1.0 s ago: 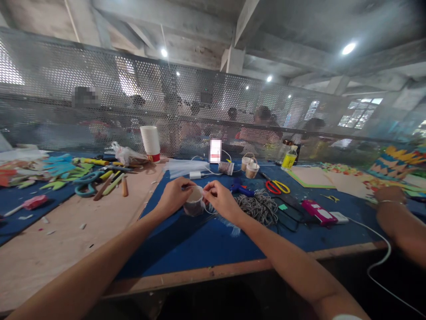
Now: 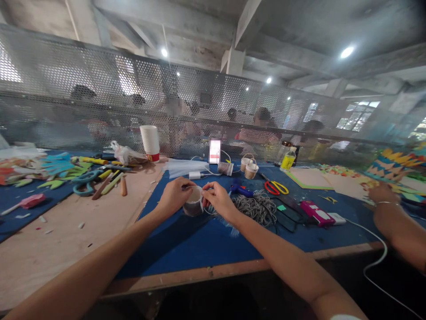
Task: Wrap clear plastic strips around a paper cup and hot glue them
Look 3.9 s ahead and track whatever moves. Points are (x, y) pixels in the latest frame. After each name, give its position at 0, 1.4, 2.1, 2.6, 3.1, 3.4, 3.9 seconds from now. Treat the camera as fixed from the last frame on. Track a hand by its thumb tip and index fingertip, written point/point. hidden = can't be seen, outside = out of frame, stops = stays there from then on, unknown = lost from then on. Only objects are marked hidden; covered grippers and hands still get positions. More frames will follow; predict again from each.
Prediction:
left hand: (191, 187)/(196, 187) (197, 189)/(196, 189) (196, 189)/(196, 189) (191, 189)/(197, 188) (191, 188)/(198, 187) (194, 194)/(199, 188) (199, 192)/(200, 190)

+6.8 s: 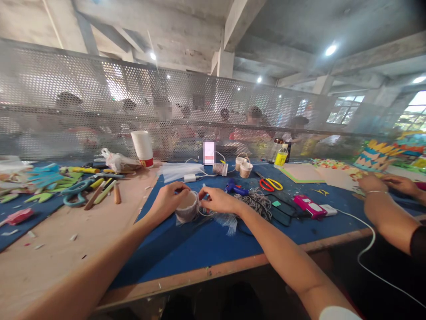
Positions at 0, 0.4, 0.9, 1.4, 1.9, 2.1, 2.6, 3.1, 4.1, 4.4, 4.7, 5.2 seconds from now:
blue hot glue gun: (236, 188) (236, 188) (236, 188) (236, 188) (232, 186) (236, 183) (224, 181) (211, 200) (207, 205) (208, 205) stops
right hand: (198, 206)/(198, 202) (198, 204)/(199, 200) (197, 185)/(198, 184) (206, 177)/(205, 173) (235, 191)/(236, 184) (237, 187)/(238, 183) (222, 189)/(222, 189) (215, 204)/(216, 202) (217, 207)/(218, 202) (218, 207)/(219, 202) (219, 207)/(220, 203) (222, 207)/(223, 204)

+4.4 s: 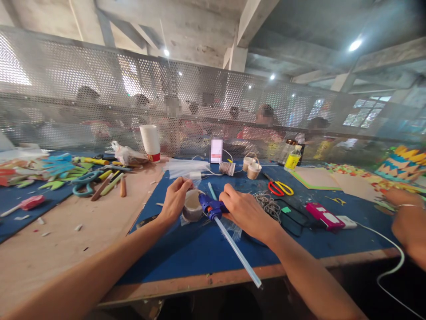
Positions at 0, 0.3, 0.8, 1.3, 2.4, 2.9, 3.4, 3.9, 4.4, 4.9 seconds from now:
blue hot glue gun: (212, 207) (213, 207) (216, 207) (217, 208) (238, 179) (242, 183) (245, 187) (249, 192) stops
right hand: (223, 209)/(224, 205) (224, 209)/(226, 205) (228, 210)/(229, 207) (229, 212)/(232, 209) (232, 188)/(232, 191) (243, 190)/(248, 185) (214, 177)/(212, 173) (207, 178)/(208, 176) (212, 189)/(206, 185) (211, 189)/(211, 191)

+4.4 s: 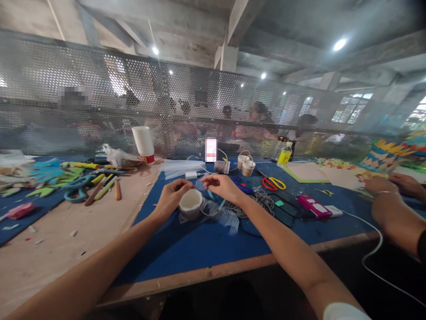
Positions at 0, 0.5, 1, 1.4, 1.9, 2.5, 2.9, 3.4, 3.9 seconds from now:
right hand: (208, 187)/(202, 183) (207, 187)/(207, 189) (206, 190)/(205, 191) (203, 189)/(202, 185) (206, 183)/(201, 182) (204, 186)/(200, 186) (205, 184)/(201, 183) (203, 189)/(200, 188) (205, 193)/(200, 193)

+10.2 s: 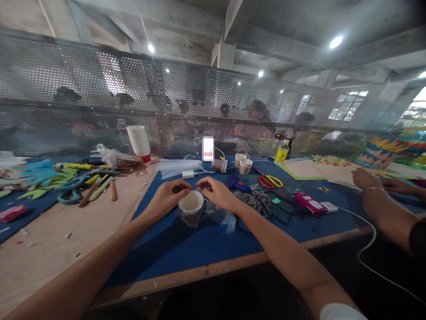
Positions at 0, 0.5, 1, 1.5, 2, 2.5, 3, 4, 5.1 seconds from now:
blue hot glue gun: (238, 187) (238, 187) (238, 187) (238, 187) (238, 187) (238, 187) (238, 187) (234, 182) (212, 193)
right hand: (201, 190)/(196, 187) (198, 193)/(197, 191) (200, 192)/(198, 191) (201, 191)/(197, 192) (200, 195)/(196, 194) (202, 191)/(199, 191) (204, 184)/(202, 182) (236, 188)/(237, 183) (215, 200)/(217, 195)

